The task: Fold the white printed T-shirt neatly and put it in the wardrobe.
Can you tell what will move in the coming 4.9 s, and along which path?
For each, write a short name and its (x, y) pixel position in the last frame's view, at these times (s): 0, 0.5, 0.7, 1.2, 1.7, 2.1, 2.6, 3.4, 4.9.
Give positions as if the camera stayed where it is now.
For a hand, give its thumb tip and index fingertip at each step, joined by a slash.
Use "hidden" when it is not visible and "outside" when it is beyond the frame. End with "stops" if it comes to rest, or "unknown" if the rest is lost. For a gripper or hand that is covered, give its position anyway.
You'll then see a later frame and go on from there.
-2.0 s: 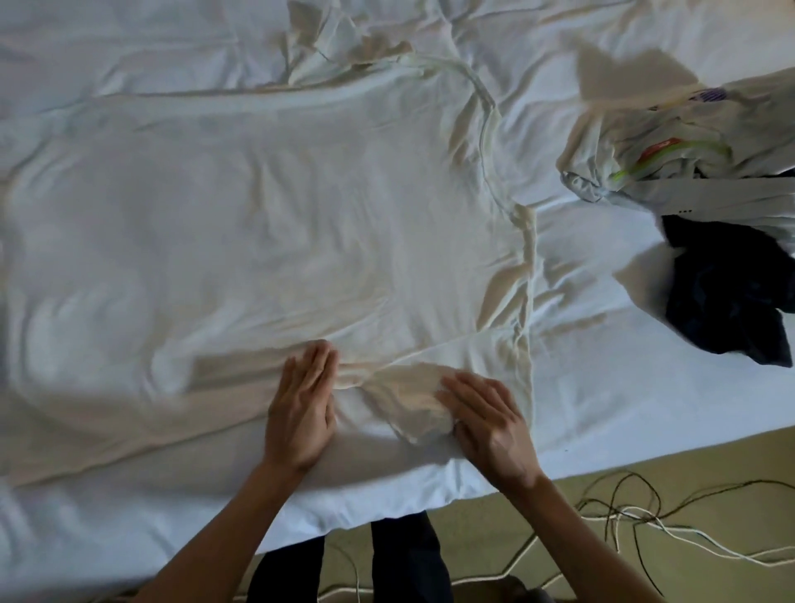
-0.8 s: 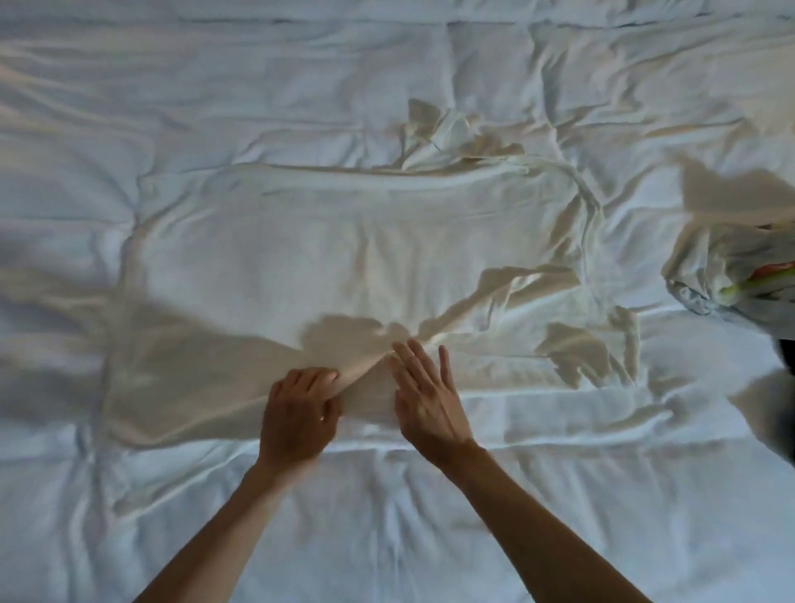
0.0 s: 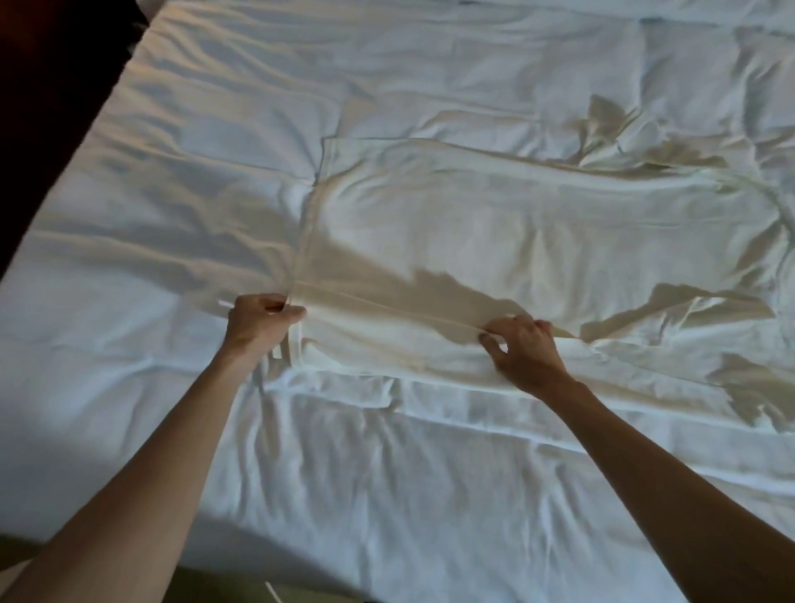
white printed T-shirt: (534, 274) (534, 271) (529, 272) (501, 271) (561, 280) (564, 280) (547, 274) (556, 274) (534, 264)
left hand: (301, 310)/(299, 316) (294, 309)/(295, 308) (395, 313)/(375, 286) (559, 344)/(562, 342) (595, 345)/(580, 335) (589, 343)/(575, 334) (635, 302)/(619, 311) (631, 358)/(634, 357) (388, 350)/(375, 317)
right hand: (485, 335)/(484, 338) (492, 326)/(488, 325) (558, 340)/(543, 317) (693, 302)/(680, 294) (776, 406)/(793, 389) (794, 386)/(783, 385) (739, 299)/(745, 303) (771, 379)/(769, 374) (507, 366)/(512, 325)

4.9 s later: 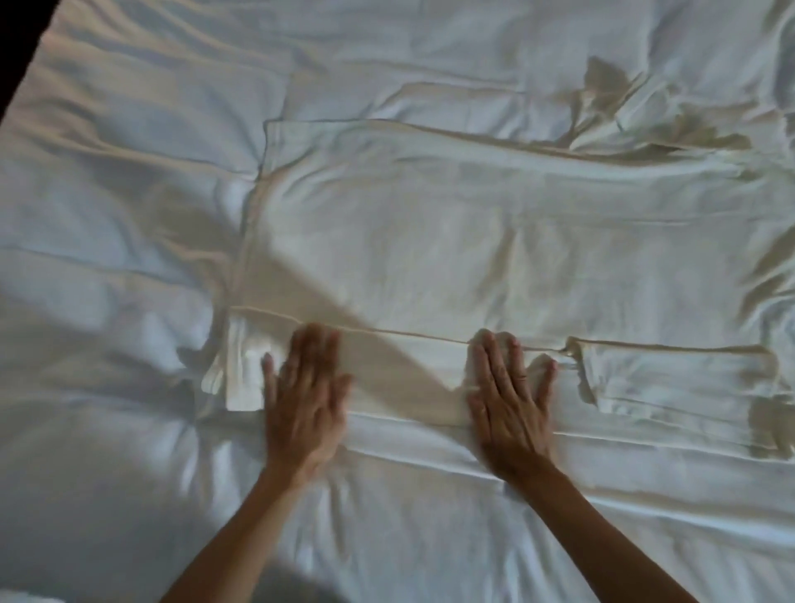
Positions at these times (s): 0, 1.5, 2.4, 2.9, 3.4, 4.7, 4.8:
white printed T-shirt: (509, 274) (535, 278) (492, 321) (481, 311) (500, 316) (496, 297) (493, 290)
left hand: (341, 376)/(328, 337) (521, 223)/(523, 219) (380, 212)/(386, 188) (261, 257)/(291, 235) (366, 287)/(356, 235) (529, 318)/(546, 274) (528, 319)/(545, 274)
right hand: (477, 392)/(485, 344) (710, 261)/(731, 223) (477, 268)/(484, 234) (488, 274)/(471, 249) (555, 325)/(556, 271) (665, 384)/(665, 353) (686, 368)/(697, 329)

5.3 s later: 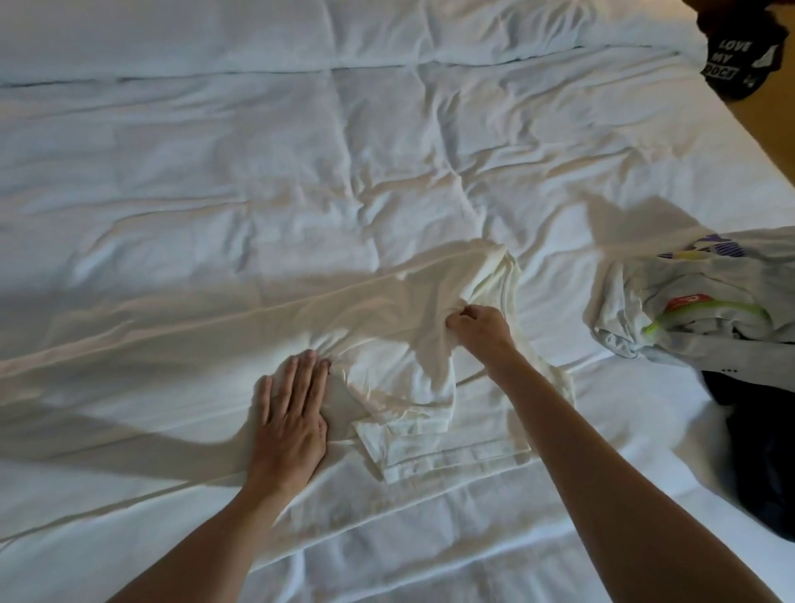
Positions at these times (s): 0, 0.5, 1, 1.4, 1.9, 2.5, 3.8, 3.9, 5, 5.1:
white printed T-shirt: (248, 416) (251, 426) (265, 422) (261, 424) (259, 430) (253, 426) (278, 423) (280, 422) (268, 430) (259, 436)
left hand: (314, 414)/(315, 363) (333, 392)/(310, 356) (334, 395)/(308, 357) (334, 391)/(308, 356) (333, 393)/(309, 356) (330, 394)/(301, 359) (382, 344)/(364, 341) (381, 356)/(360, 348) outside outside
right hand: (454, 321)/(447, 329) (462, 352)/(451, 357) (461, 390)/(472, 379) (465, 397)/(496, 386) (450, 410)/(422, 383) (349, 336)/(333, 311) (462, 275)/(452, 282) (461, 275)/(451, 282) (136, 472)/(104, 438) (134, 453)/(111, 430)

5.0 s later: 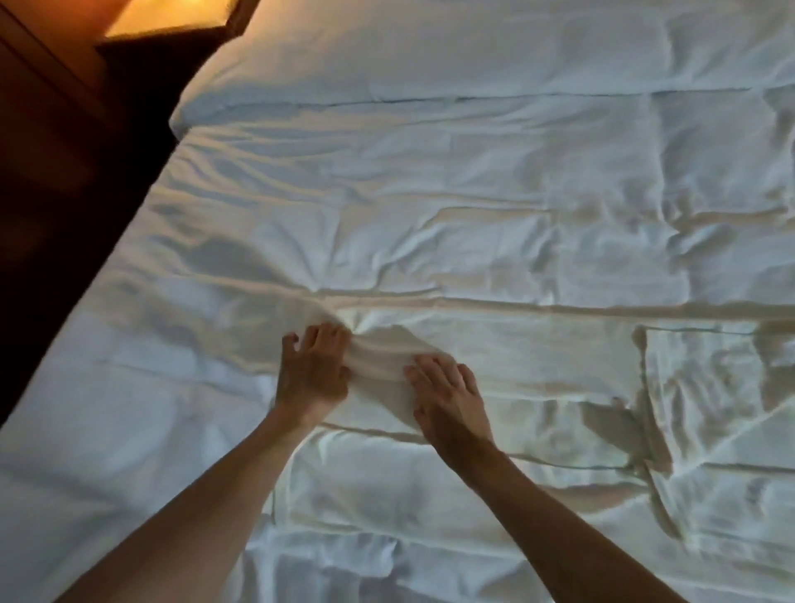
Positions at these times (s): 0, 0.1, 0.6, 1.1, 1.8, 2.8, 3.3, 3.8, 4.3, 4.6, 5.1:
white printed T-shirt: (547, 429) (537, 431) (530, 430) (540, 432) (589, 444) (672, 449) outside outside outside (786, 451) outside
left hand: (334, 380)/(340, 350) (315, 382)/(324, 363) (333, 401)/(330, 356) (330, 359)/(326, 325) (388, 305)/(376, 313) (406, 354)/(456, 346) (599, 334)/(581, 328) outside outside outside outside
right hand: (424, 417)/(410, 380) (424, 401)/(414, 375) (440, 412)/(438, 370) (464, 399)/(481, 357) (400, 464)/(398, 486) (395, 529)/(442, 530) (684, 557)/outside outside outside outside outside

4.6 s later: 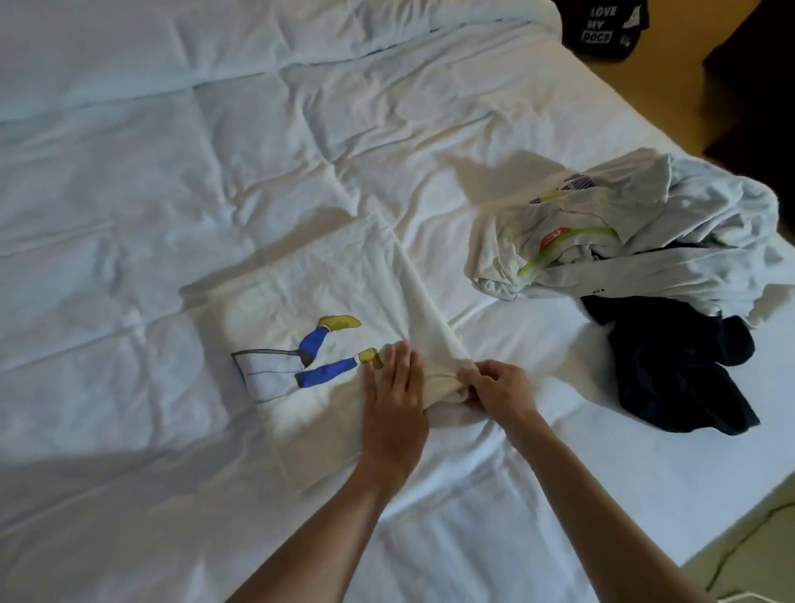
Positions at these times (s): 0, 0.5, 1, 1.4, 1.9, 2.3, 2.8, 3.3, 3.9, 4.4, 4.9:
white printed T-shirt: (338, 348) (360, 401) (340, 381) (126, 497) (163, 547) (198, 529) (186, 519) (135, 495) hidden hidden hidden
left hand: (410, 404)/(411, 358) (414, 530)/(428, 466) (343, 470)/(349, 439) outside outside (26, 472)/(35, 481) (110, 540)/(58, 545) outside unknown
right hand: (462, 374)/(462, 380) (479, 374)/(457, 309) (415, 327)/(409, 282) (401, 438)/(318, 387) (258, 378)/(275, 402) (284, 392)/(295, 392) (249, 489)/(309, 432) (189, 423)/(235, 415) unknown

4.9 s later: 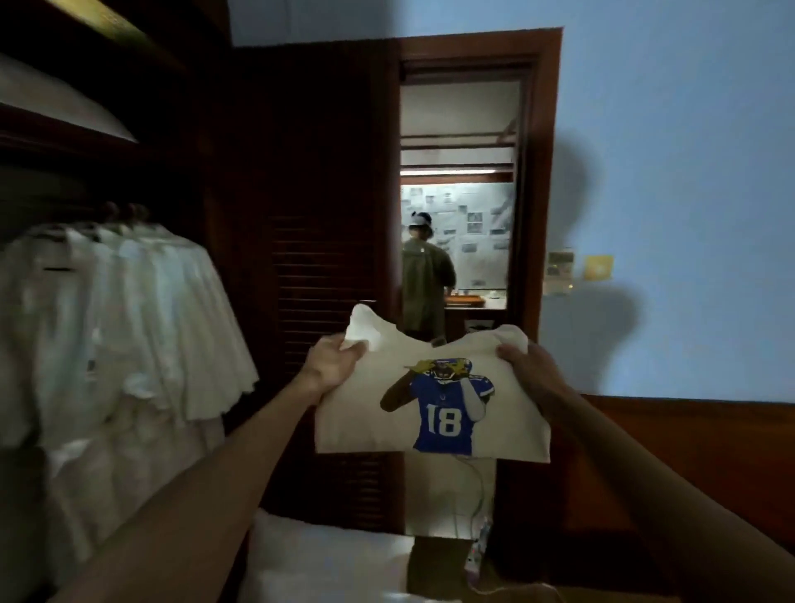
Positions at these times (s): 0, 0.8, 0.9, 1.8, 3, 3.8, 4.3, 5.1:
white printed T-shirt: (432, 392) (58, 399) (29, 421) outside outside outside outside hidden
left hand: (364, 341)/(364, 345) outside outside outside outside outside outside (329, 294)/(330, 297)
right hand: (501, 347)/(499, 347) (96, 373)/(95, 375) (68, 398)/(66, 398) outside outside outside (35, 340)/(31, 341) (379, 299)/(382, 302)

